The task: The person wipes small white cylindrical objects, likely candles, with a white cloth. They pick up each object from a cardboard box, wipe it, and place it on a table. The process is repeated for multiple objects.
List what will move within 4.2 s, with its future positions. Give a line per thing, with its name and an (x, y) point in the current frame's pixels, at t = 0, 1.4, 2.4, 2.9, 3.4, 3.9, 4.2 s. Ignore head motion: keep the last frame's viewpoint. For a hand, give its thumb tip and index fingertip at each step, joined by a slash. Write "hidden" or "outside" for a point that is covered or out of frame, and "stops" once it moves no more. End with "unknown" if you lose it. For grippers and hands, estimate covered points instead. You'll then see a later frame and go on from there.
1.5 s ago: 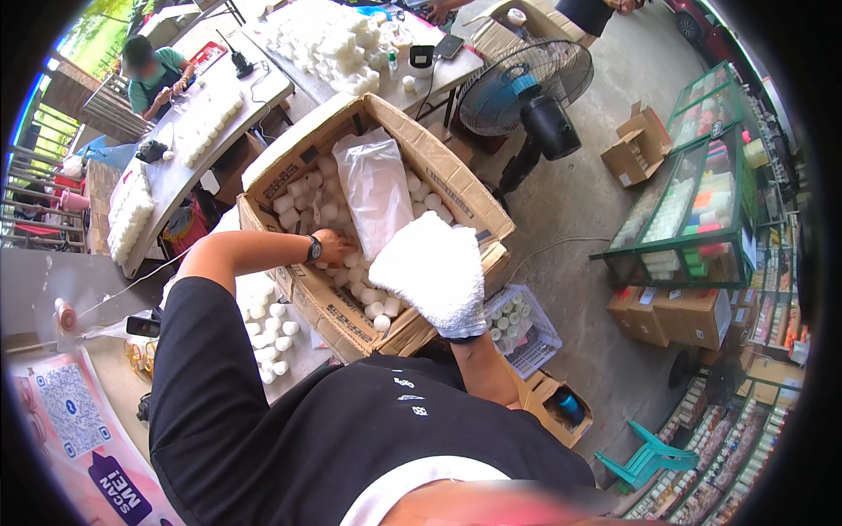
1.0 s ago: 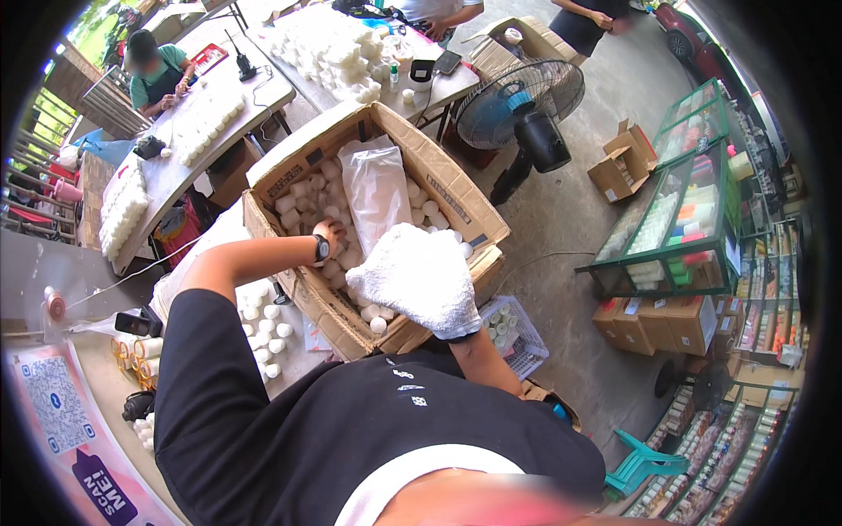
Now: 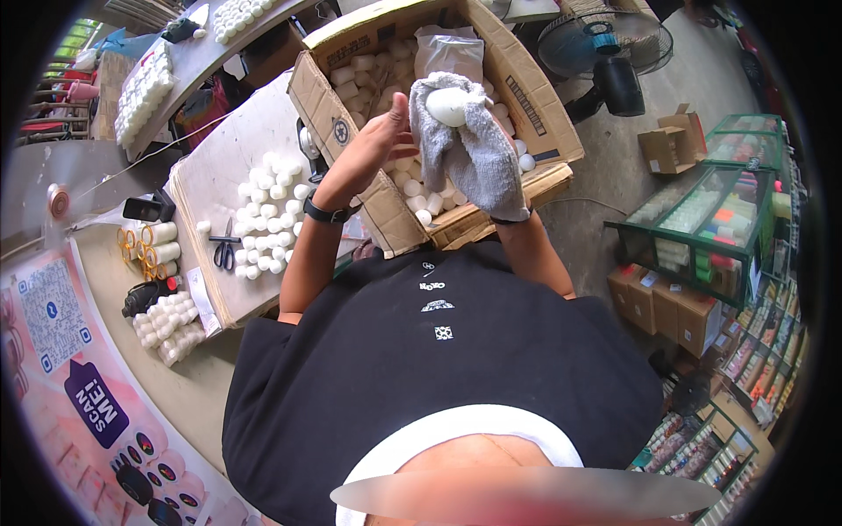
white terry cloth: (474, 155) (450, 120) (410, 102) (422, 106) (443, 115) (428, 139) (408, 169)
small white candle: (447, 107) hidden hidden hidden (385, 105) (389, 120) (397, 133)
left hand: (412, 106)/(429, 113) (430, 143)/(454, 117) (386, 101)/(425, 112) (388, 110)/(411, 101) (374, 102)/(401, 93) (377, 110)/(407, 105) (383, 121)/(408, 113)
right hand: (476, 110)/(441, 96) (463, 118)/(447, 105) (480, 101)/(431, 88) (507, 92)/(489, 82) (527, 97)/(512, 89) (502, 94)/(466, 87) (413, 160)/(413, 122)

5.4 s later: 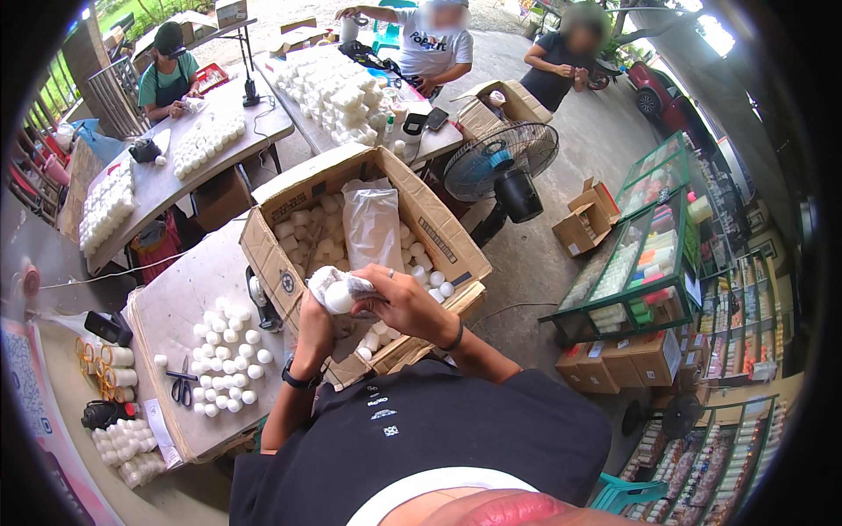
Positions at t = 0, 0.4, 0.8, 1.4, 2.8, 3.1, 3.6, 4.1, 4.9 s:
white terry cloth: (353, 292) (363, 284) (346, 302) (348, 305) (341, 282) (364, 295) (341, 290) (356, 333) (373, 341)
small white candle: (338, 297) (342, 290) (348, 299) (340, 296) (355, 292) (349, 284) hidden hidden hidden
left hand: (325, 285)/(340, 278) (327, 277)/(348, 280) (338, 283)/(359, 279) (328, 278)/(353, 274) (338, 280)/(350, 279) (333, 276)/(350, 275) (338, 281)/(353, 280) (349, 284)/(369, 282) (367, 281)/(384, 282)
right hand: (357, 308)/(351, 282) (366, 295)/(366, 274) (368, 300)/(354, 285) (369, 297)/(358, 281) (377, 285)/(366, 271) (389, 273)/(384, 263) (357, 312)/(347, 287) (352, 323)/(345, 310) (360, 329)/(359, 315)

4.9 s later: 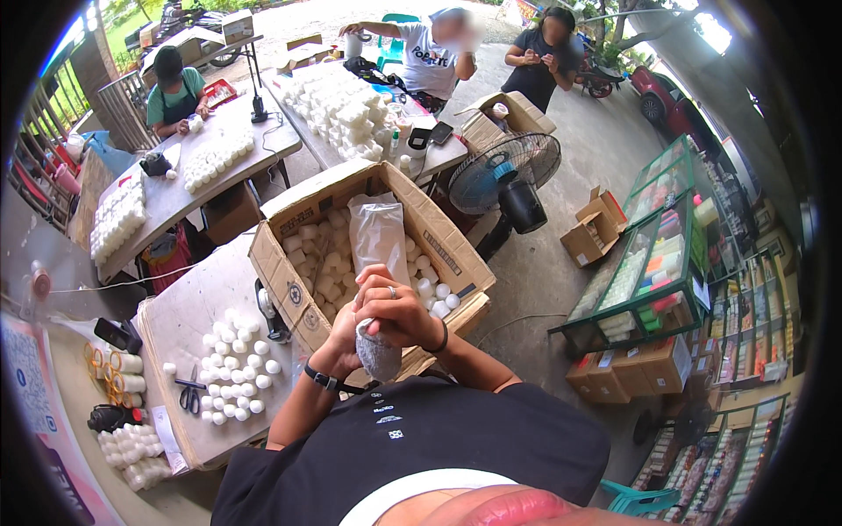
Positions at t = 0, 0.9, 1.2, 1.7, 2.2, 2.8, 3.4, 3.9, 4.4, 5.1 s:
white terry cloth: (376, 348) (369, 337) (371, 299) (355, 338) (331, 282) (371, 321) (342, 283) (362, 291) (377, 337) (374, 344)
small white candle: hidden (364, 302) (353, 305) (357, 309) (358, 292) (372, 289) (370, 289) (386, 303) (380, 299) (376, 308)
left hand: (371, 291)/(388, 292) (363, 289)/(382, 292) (344, 286)/(362, 280) (343, 292)/(366, 289) (338, 287)/(343, 274) (357, 284)/(367, 278) (369, 307)/(355, 281) (370, 292)/(382, 290) (369, 287)/(386, 286) (363, 297)/(382, 295)
right hand: (362, 335)/(362, 323) (391, 301)/(377, 295) (423, 256)/(391, 254) (371, 314)/(359, 298) (370, 319)/(371, 308) (394, 305)/(400, 294) (369, 314)/(373, 305) (381, 347)/(384, 318) (394, 324)/(391, 303) (386, 306)/(381, 301)

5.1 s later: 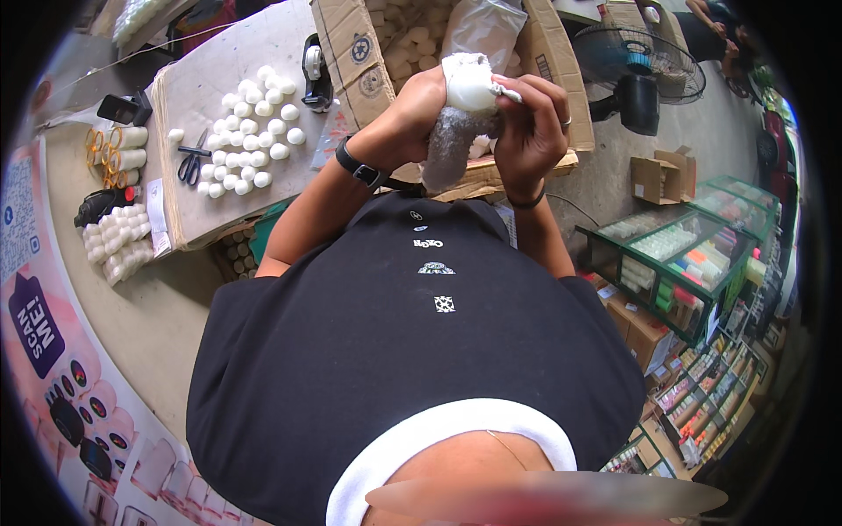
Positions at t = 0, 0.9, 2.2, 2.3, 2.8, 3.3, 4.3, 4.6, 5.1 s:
white terry cloth: (454, 129) (462, 114) (438, 36) (441, 35) (481, 66) (462, 66) (464, 107) (457, 124) (462, 111)
small white candle: (472, 88) (473, 78) (463, 68) (479, 64) (532, 68) (520, 91) (437, 78) (386, 63) (286, 61)
left hand: (462, 67)/(487, 78) (452, 53)/(477, 61) (449, 50)/(459, 44) (461, 53)/(465, 39) (482, 76)/(496, 65) (472, 78)/(488, 66) (451, 70)/(450, 73) (392, 55)/(401, 54) (275, 53)/(293, 48)
right hand: (496, 88)/(498, 77) (494, 78)/(502, 67) (505, 86)/(519, 58) (478, 77)/(505, 39) (572, 79)/(531, 45) (530, 93)/(528, 67) (442, 101)/(462, 66) (483, 101)/(481, 91) (490, 99)/(494, 68)

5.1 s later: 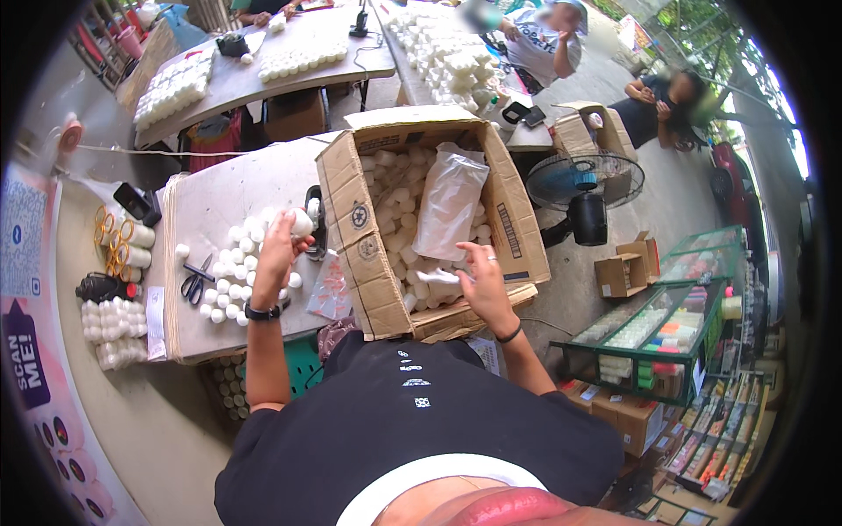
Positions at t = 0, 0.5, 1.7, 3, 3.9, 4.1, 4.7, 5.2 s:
white terry cloth: (439, 277) (454, 292) (503, 266) (469, 241) (457, 243) (475, 244) (466, 249) (450, 267)
small white candle: (297, 222) (230, 205) hidden hidden hidden hidden hidden hidden
small white candle: hidden hidden hidden (447, 171) (483, 227) (486, 221) hidden hidden
left hand: (289, 214)/(302, 211) (238, 209)/(231, 196) (281, 167)/(270, 140) (441, 185)/(446, 155) (426, 210)/(448, 213) (440, 246)/(456, 230) (444, 255)/(451, 241) (429, 259)/(444, 240)
right hand: (461, 264)/(464, 238) (466, 304)/(476, 287) (562, 258)/(520, 231) (439, 234)/(455, 196) (469, 230)/(468, 203) (467, 236)/(466, 217) (445, 238)/(450, 222) (441, 238)/(428, 235)

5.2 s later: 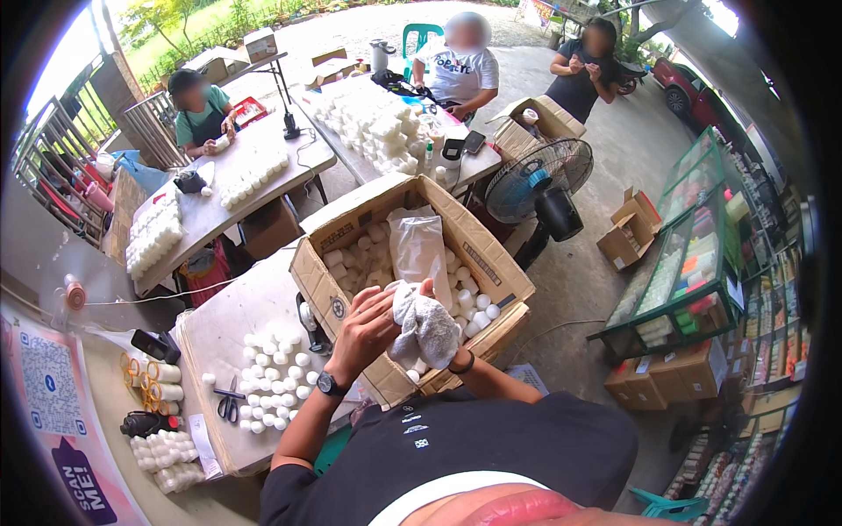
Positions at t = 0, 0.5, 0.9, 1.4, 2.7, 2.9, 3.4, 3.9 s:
white terry cloth: (426, 323) (427, 323) (428, 316) (427, 305) (446, 305) (447, 297) (457, 275) (451, 289)
small white candle: hidden hidden hidden hidden (424, 286) (421, 292) (428, 286) (406, 280)
left hand: (402, 325)/(406, 305) (401, 325)/(401, 323) (403, 319)/(399, 319) (403, 303)/(395, 302) (410, 306)/(401, 279) (427, 312)/(416, 278) (439, 303)/(418, 274) (384, 279)/(404, 271)
right hand: (412, 301)/(402, 303) (433, 273)/(409, 305) (443, 278)/(414, 293) (438, 276)/(411, 283) (443, 254)/(423, 278) (441, 255)/(426, 280) (477, 237)/(446, 256) (477, 249)/(425, 246)

